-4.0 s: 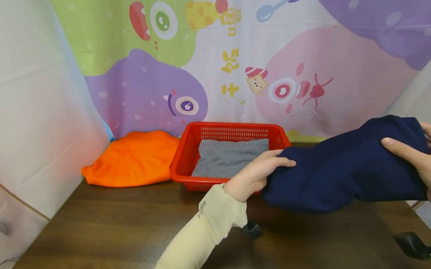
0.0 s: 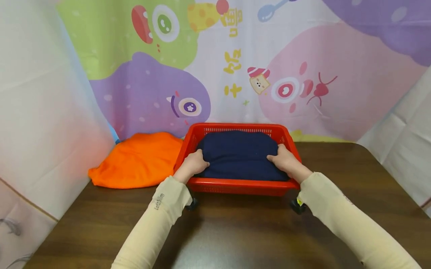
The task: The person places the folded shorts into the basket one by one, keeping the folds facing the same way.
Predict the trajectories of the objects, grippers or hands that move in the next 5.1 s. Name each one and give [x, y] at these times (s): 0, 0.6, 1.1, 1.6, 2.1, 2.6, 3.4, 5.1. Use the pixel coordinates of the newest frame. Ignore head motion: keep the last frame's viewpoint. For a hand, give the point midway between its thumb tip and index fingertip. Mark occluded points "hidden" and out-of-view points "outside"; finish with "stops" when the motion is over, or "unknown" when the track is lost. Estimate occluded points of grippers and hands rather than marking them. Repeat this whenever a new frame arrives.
left hand: [204, 155] [206, 154] [223, 164] [228, 165] [230, 160] [223, 157] [196, 146] [117, 167]
right hand: [268, 150] [264, 151] [245, 160] [250, 160] [251, 158] [240, 155] [218, 160] [167, 186]

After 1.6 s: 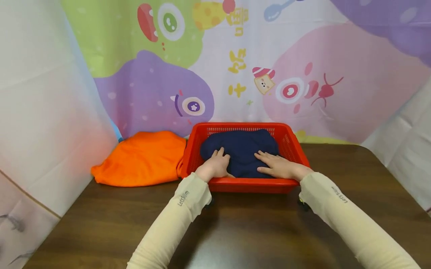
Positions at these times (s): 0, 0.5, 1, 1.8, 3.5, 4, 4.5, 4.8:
left hand: [231, 165] [233, 161] [227, 157] [200, 145] [121, 165] [102, 177] [110, 174] [110, 174]
right hand: [253, 160] [254, 159] [244, 155] [222, 160] [169, 185] [173, 177] [176, 170] [173, 173]

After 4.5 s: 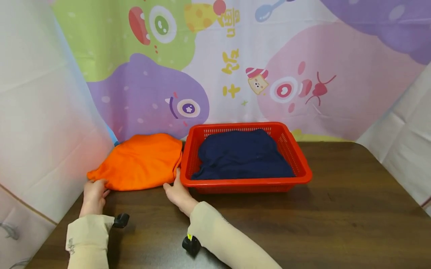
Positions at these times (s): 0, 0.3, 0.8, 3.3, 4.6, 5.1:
folded orange shorts: [139, 163] [139, 164] [142, 169] [145, 207] [150, 217] [148, 218]
left hand: [106, 178] [106, 179] [108, 177] [106, 204] [128, 192] [129, 191]
right hand: [172, 173] [169, 176] [166, 184] [187, 210] [175, 202] [179, 200]

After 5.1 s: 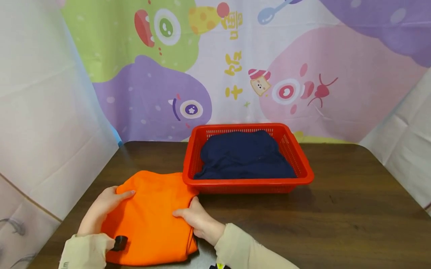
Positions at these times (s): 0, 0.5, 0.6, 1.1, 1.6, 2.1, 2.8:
folded orange shorts: [151, 217] [145, 213] [144, 213] [137, 211] [135, 204] [146, 187] hidden
left hand: [132, 190] [129, 182] [126, 180] [112, 178] [105, 177] [113, 165] unknown
right hand: [182, 200] [172, 201] [170, 202] [162, 199] [165, 192] [182, 174] unknown

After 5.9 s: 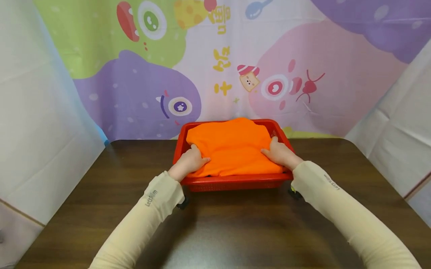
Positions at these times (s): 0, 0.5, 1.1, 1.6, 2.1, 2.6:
left hand: [199, 149] [212, 151] unknown
right hand: [264, 141] [248, 146] [244, 152] [252, 153] [261, 175] unknown

